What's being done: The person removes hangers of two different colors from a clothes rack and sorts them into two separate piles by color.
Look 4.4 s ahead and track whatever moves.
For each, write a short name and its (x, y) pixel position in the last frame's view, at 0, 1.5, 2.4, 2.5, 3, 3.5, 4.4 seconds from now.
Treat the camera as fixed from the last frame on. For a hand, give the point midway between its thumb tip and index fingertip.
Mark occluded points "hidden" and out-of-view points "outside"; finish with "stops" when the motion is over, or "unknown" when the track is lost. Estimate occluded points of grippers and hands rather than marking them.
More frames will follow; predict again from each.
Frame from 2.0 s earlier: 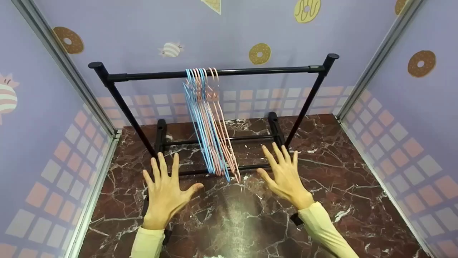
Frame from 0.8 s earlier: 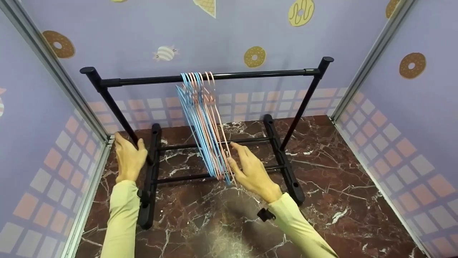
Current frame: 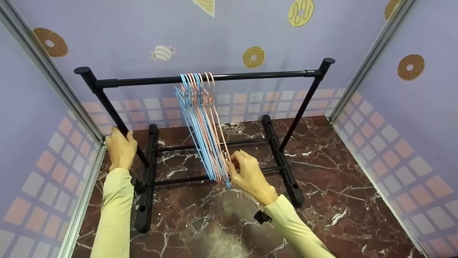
pink wire hanger: (219, 130) (242, 121) (267, 150) (269, 152) (293, 159) (312, 161) (334, 161)
right hand: (226, 161) (258, 164) (290, 190) (293, 193) (311, 203) (320, 204) (321, 199)

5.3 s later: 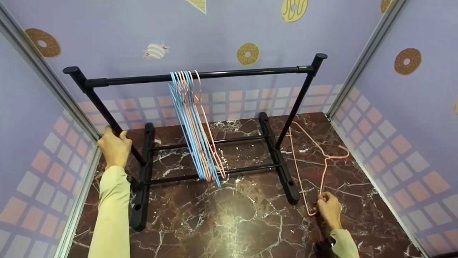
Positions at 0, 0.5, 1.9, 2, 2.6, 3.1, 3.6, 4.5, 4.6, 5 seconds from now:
pink wire hanger: (208, 130) (208, 130) (208, 130) (208, 130) (208, 130) (208, 126) (214, 120) (241, 129) (246, 133) (268, 141)
right hand: (316, 194) (320, 195) (250, 145) (242, 143) (214, 138) (213, 139) (218, 138) (257, 159) (261, 162) (279, 170)

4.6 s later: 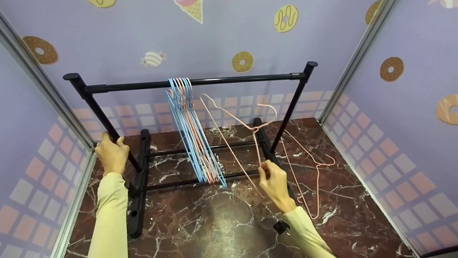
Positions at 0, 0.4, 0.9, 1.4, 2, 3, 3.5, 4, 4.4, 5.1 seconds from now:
pink wire hanger: (242, 138) (263, 145) (283, 152) (292, 158) (315, 163) (313, 165) (309, 167) (306, 169) stops
right hand: (257, 166) (275, 174) (292, 179) (302, 185) (314, 189) (317, 187) unknown

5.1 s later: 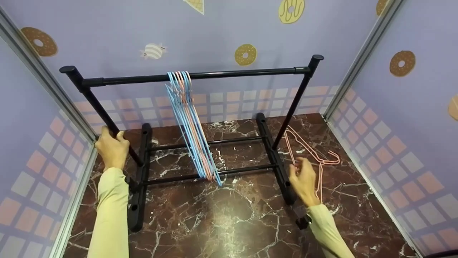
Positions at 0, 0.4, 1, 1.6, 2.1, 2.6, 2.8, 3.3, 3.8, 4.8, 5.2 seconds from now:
pink wire hanger: (198, 130) (198, 130) (198, 130) (198, 130) (198, 130) (203, 127) (204, 125) (206, 125) (212, 113) (237, 111) (244, 130)
right hand: (291, 159) (269, 150) (243, 141) (211, 137) (202, 138) (204, 140) (204, 140) (208, 136) (217, 131) (242, 133) (255, 149)

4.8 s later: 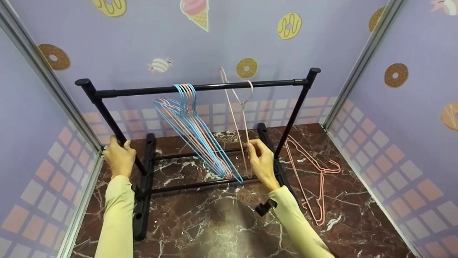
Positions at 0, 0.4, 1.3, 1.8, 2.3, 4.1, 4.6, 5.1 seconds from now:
pink wire hanger: (240, 120) (246, 139) (281, 156) (295, 165) (315, 167) hidden (311, 173) (311, 176)
right hand: (245, 142) (257, 157) (293, 182) (307, 189) (319, 194) unknown

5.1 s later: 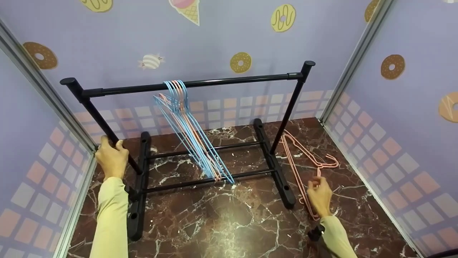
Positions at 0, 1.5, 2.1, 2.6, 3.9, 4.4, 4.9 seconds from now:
blue wire hanger: (203, 137) (203, 137) (200, 133) (206, 125) (223, 162) (218, 201) (222, 211)
right hand: (308, 177) (212, 147) (217, 147) (228, 144) (257, 171) (259, 190) (261, 201)

